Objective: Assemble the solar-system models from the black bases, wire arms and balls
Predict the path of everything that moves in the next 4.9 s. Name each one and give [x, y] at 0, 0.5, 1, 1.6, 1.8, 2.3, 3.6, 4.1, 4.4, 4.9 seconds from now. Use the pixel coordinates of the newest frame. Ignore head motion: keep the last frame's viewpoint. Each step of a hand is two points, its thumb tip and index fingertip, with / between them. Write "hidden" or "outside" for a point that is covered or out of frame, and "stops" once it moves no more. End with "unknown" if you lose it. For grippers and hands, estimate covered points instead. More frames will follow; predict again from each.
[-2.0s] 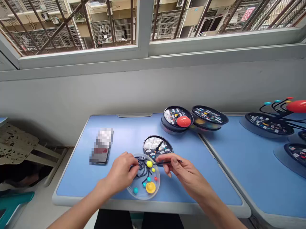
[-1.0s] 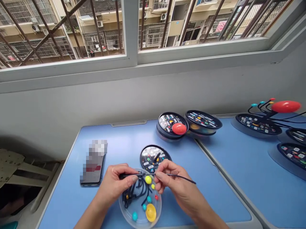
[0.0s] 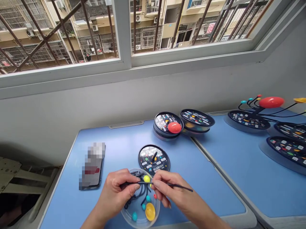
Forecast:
long curved black wire arm: [173, 185] [175, 188] [177, 194] [181, 188] [150, 137] [139, 132] [137, 136] stops
short black connector rod: [134, 183] [134, 187] [135, 196] [135, 187] [124, 150] [125, 136] [122, 139] stops
long curved black wire arm: hidden hidden hidden hidden hidden hidden hidden hidden [163, 186] [175, 181]
left hand: [140, 184]/[142, 185] [141, 191]/[142, 172] [146, 199]/[147, 195] [141, 187]/[141, 198] [127, 148]/[130, 156] [126, 136]/[128, 135] [135, 198]/[138, 207] [145, 197]/[146, 206] [130, 182]/[132, 184] [131, 185]/[135, 188]
right hand: [149, 179]/[158, 195] [152, 182]/[160, 196] [153, 192]/[161, 206] [154, 190]/[151, 184] [162, 180]/[157, 173] [182, 183]/[179, 185] [175, 194]/[171, 194] [147, 199]/[143, 203] [159, 182]/[163, 189] [166, 182]/[168, 184]

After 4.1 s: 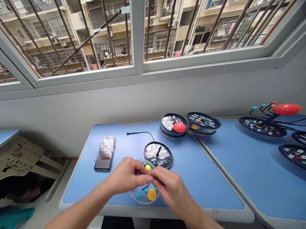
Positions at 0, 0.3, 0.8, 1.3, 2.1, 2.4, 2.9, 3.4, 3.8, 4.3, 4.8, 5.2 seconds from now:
long curved black wire arm: hidden [164, 170] [175, 168] [166, 202] [160, 177] [167, 175] [168, 181] [169, 185] [172, 189] [172, 191] stops
short black connector rod: hidden hidden [137, 170] [134, 168] [141, 180] [140, 179] [137, 191] [137, 192] [136, 194] [136, 196] [138, 196] [139, 197]
left hand: [149, 175]/[149, 182] [136, 168]/[138, 171] [137, 170]/[140, 173] [137, 173]/[139, 171] [153, 180]/[144, 193] [143, 178]/[144, 183] [146, 191]/[148, 189] [145, 193]/[150, 190] [145, 198]/[146, 185] [143, 194]/[144, 182] [142, 195]/[145, 181] [143, 197]/[146, 180]
right hand: [150, 177]/[147, 181] [161, 166]/[164, 174] [167, 167]/[169, 171] [154, 185]/[162, 205] [149, 183]/[149, 188] [158, 176]/[159, 181] [159, 180]/[159, 186] [160, 184]/[160, 192] [162, 190]/[160, 196] [163, 190]/[163, 199] [163, 191]/[162, 200] [161, 190]/[158, 196]

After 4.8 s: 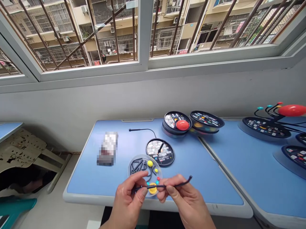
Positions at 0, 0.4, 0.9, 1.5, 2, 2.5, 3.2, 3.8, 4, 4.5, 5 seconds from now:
long curved black wire arm: [177, 185] [176, 184] [175, 183] [179, 187] [179, 180] [181, 176] [145, 130] stops
short black connector rod: [141, 187] [142, 189] [139, 190] [143, 191] [142, 181] [145, 175] [133, 133] stops
left hand: [145, 186]/[148, 174] [146, 189]/[149, 173] [146, 191]/[149, 190] [146, 190]/[151, 193] [142, 190]/[142, 172] [145, 177]/[149, 176] [130, 133]/[132, 133] [132, 130]/[134, 129] [133, 130]/[134, 130] [125, 142]/[126, 144] [126, 172]/[127, 169]
right hand: [167, 183]/[165, 191] [164, 182]/[161, 188] [163, 182]/[158, 186] [163, 183]/[159, 193] [163, 175]/[158, 178] [163, 170]/[157, 172] [190, 168]/[186, 168] [182, 164]/[177, 162] [175, 162]/[169, 160] [176, 162]/[172, 163] [177, 164]/[173, 163]

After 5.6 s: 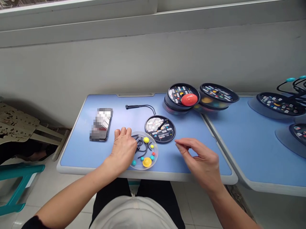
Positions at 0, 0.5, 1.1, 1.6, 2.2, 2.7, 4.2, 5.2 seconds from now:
medium curved black wire arm: hidden hidden hidden hidden hidden hidden [163, 144] [167, 173]
short black connector rod: hidden [128, 136] [112, 148] [117, 143] [116, 143] [113, 143] [135, 151] [131, 162]
left hand: [126, 145]/[129, 150] [126, 143]/[127, 145] [114, 149]/[113, 140] [118, 144]/[120, 142] [116, 145]/[119, 141] [114, 144]/[117, 141] [141, 154]/[144, 151] [139, 166]/[143, 162]
right hand: [178, 144]/[174, 143] [149, 151]/[149, 158] [150, 139]/[151, 141] [151, 142]/[154, 140] [135, 146]/[136, 153] [125, 148]/[127, 151] [156, 145]/[156, 147] [159, 171]/[162, 169]

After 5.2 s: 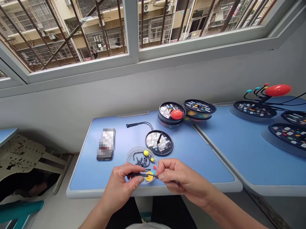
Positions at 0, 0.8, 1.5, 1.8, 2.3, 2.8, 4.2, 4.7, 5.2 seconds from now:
medium curved black wire arm: [166, 179] [166, 183] [165, 177] [160, 167] [142, 127] [142, 125] stops
short black connector rod: [137, 174] [138, 179] [143, 175] [142, 167] [132, 129] [133, 126] [129, 128] stops
short curved black wire arm: hidden hidden hidden hidden [138, 152] [138, 152] [137, 152] [153, 147] [159, 154]
left hand: [143, 177]/[147, 173] [143, 179]/[148, 180] [146, 178]/[149, 175] [139, 165]/[143, 171] [132, 127]/[133, 129] [132, 126]/[133, 129] [130, 154]/[133, 157] [133, 155]/[135, 158] [136, 155]/[138, 158]
right hand: [160, 178]/[162, 176] [161, 182]/[163, 180] [155, 175]/[160, 174] [152, 159]/[153, 165] [177, 156]/[171, 165] [178, 157]/[174, 166] [148, 163]/[148, 172] [155, 148]/[159, 152] [159, 151]/[158, 150]

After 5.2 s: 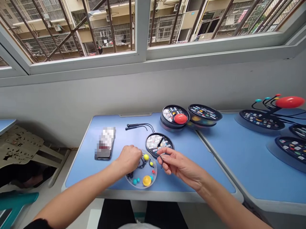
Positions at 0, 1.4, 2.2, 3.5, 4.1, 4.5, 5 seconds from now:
short curved black wire arm: [160, 159] [141, 159] [136, 158] [148, 160] [161, 158] [164, 167] [165, 202]
left hand: [135, 157]/[137, 160] [131, 159]/[131, 161] [138, 159]/[135, 161] [135, 165]/[134, 169] [144, 169]/[142, 169] [142, 173]/[144, 170] [149, 186]/[149, 178]
right hand: [160, 155]/[159, 154] [149, 162]/[146, 170] [143, 162]/[138, 158] [148, 160]/[147, 164] [152, 159]/[155, 165] [156, 165]/[159, 172] [149, 186]/[163, 203]

